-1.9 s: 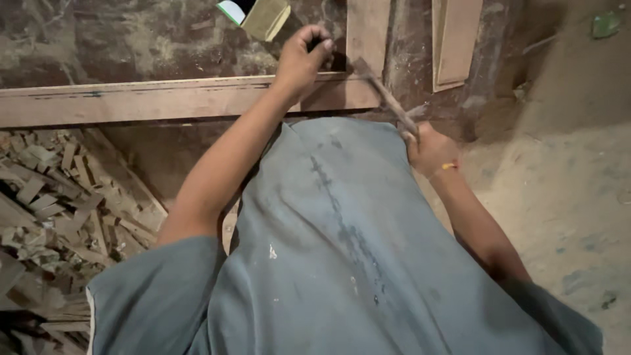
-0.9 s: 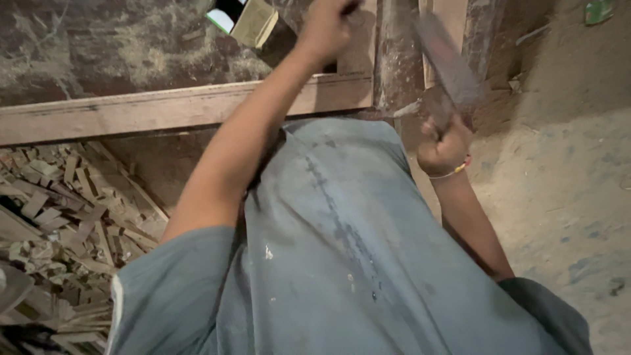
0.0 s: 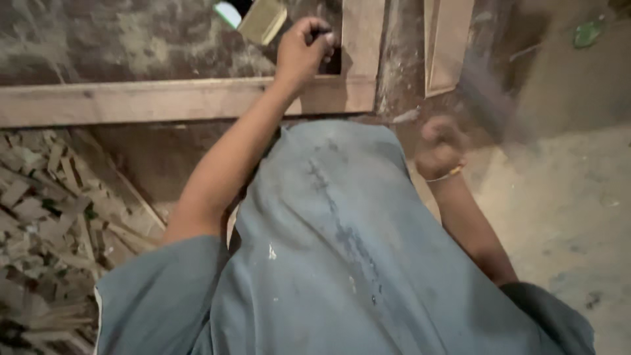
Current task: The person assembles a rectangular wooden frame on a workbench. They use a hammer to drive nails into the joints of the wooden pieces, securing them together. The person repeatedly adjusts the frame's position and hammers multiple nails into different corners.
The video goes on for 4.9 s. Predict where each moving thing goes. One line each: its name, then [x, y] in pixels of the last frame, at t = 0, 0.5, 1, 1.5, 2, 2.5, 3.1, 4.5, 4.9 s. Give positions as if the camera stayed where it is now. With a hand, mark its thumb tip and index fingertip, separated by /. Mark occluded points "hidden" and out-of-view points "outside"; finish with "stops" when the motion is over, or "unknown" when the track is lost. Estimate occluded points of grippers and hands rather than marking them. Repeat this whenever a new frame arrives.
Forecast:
hammer with wooden handle: [468, 101] [382, 81] [382, 82] [378, 74] [369, 78] [392, 91] [399, 152] stops
long plywood strip: [451, 43] [451, 43] [451, 43] [451, 43] [451, 43] [451, 43] outside hidden outside
left hand: [329, 36]/[329, 31] [329, 28]/[326, 20] [340, 37]/[341, 27] [342, 60]/[322, 28] [339, 59]/[320, 26] [333, 62]/[321, 21] [333, 70]/[330, 46] outside [98, 14]/[107, 15]
right hand: [421, 124]/[428, 123] [396, 120]/[403, 120] [393, 118]/[406, 122] [400, 110]/[409, 111] [392, 118]/[402, 117] [395, 123]/[399, 132] [413, 55]/[446, 33] [422, 2]/outside [396, 25]/[410, 2]

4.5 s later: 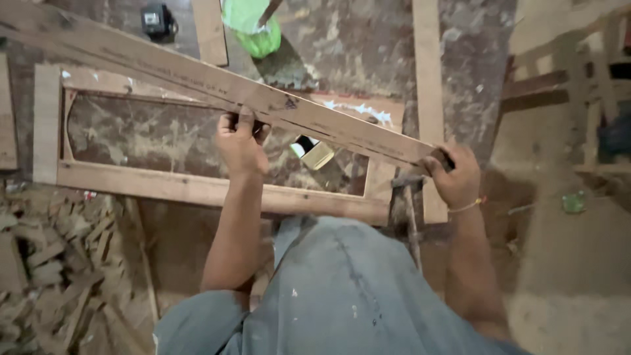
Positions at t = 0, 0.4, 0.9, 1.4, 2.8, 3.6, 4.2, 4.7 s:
long plywood strip: [212, 87] [219, 118] [224, 126] [239, 118] [262, 129] [276, 122] [278, 122] [258, 124]
left hand: [245, 107]/[245, 111] [240, 142]/[243, 143] [234, 141]/[226, 123] [211, 127]/[215, 112] [161, 104]/[151, 123] [281, 152]/[278, 119] [280, 153]/[279, 120] [304, 178]/[301, 173]
right hand: [427, 159]/[438, 149] [411, 170]/[420, 160] [390, 169]/[397, 159] [394, 168]/[399, 159] [388, 159]/[401, 139] [379, 155]/[393, 141] [382, 152]/[403, 141] [380, 145]/[393, 132]

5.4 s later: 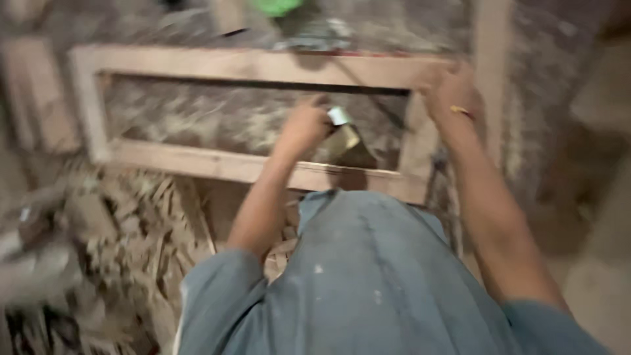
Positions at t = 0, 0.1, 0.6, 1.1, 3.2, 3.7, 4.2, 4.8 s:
hammer with wooden handle: [449, 192] [449, 192] [462, 176] [479, 156] [485, 97] [481, 95] [486, 94] [492, 89]
long plywood strip: [264, 66] [269, 64] [290, 52] stops
left hand: [328, 126]/[329, 120] [321, 125]/[324, 118] [417, 70]/[416, 67] [434, 60]/[434, 60] unknown
right hand: [427, 82]/[443, 71] [432, 95]/[445, 80] [447, 196]/[461, 190] [460, 181]/[465, 179] [477, 154]/[488, 120] [474, 149]/[490, 113] [477, 152]/[487, 121] [476, 148]/[487, 128]

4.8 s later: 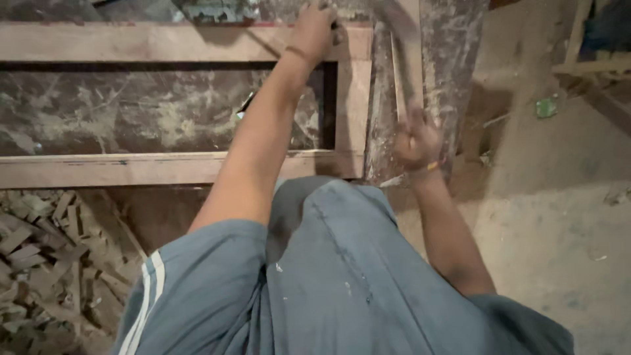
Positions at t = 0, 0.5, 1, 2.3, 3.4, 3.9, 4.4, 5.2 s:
hammer with wooden handle: [407, 59] [410, 74] [381, 59] [375, 89] [368, 86] [373, 83] [364, 71] [378, 80]
left hand: [335, 27]/[333, 20] outside [307, 9]/[314, 7] [335, 24]/[338, 18] [315, 24]/[315, 6] [281, 62]/[278, 45] [303, 73]/[295, 45] [333, 45]/[342, 30]
right hand: [405, 118]/[411, 98] [391, 110]/[393, 95] [387, 102]/[393, 74] [375, 131]/[386, 136] [374, 130]/[385, 124] [376, 130]/[387, 131] [368, 111]/[377, 111] [374, 130]/[383, 134]

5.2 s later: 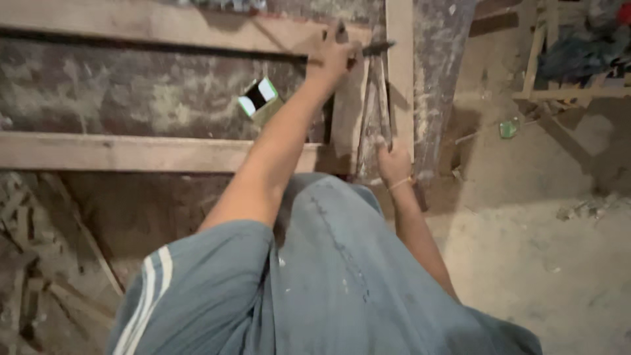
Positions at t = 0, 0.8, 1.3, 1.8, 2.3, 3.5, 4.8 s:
hammer with wooden handle: [384, 99] [359, 116] [349, 125] [341, 140] [339, 140] [368, 108] [383, 79]
small green cardboard nail box: [260, 101] [260, 101] hidden hidden hidden [243, 68] [248, 38]
left hand: [346, 65]/[356, 53] [348, 50]/[347, 42] [321, 64]/[314, 62] [309, 78]/[296, 79] [272, 107]/[274, 82] [220, 40]/[217, 36] [333, 26]/[337, 13]
right hand: [379, 141]/[386, 147] [356, 149]/[360, 153] [352, 156]/[358, 163] [344, 172]/[348, 177] [340, 171]/[342, 181] [367, 142]/[371, 151] [389, 112]/[394, 123]

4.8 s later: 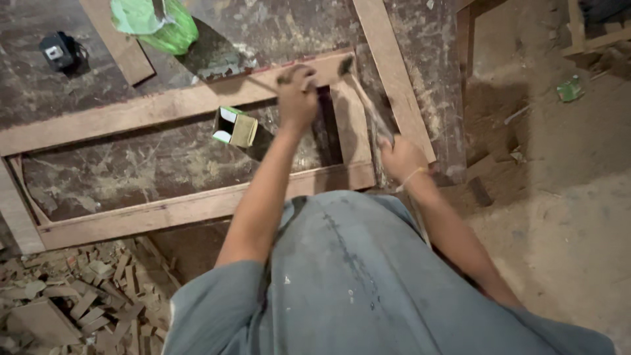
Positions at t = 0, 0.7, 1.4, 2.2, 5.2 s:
hammer with wooden handle: [369, 108] [360, 103] [387, 103] [234, 153] [119, 151]
left hand: [310, 81]/[309, 70] [214, 120]/[214, 121] [218, 139]/[217, 140] [66, 157]/[57, 155] [115, 152]/[91, 134]
right hand: [382, 137]/[393, 144] [375, 127]/[387, 131] [396, 133]/[406, 139] [263, 179]/[267, 169] [171, 161]/[126, 155]

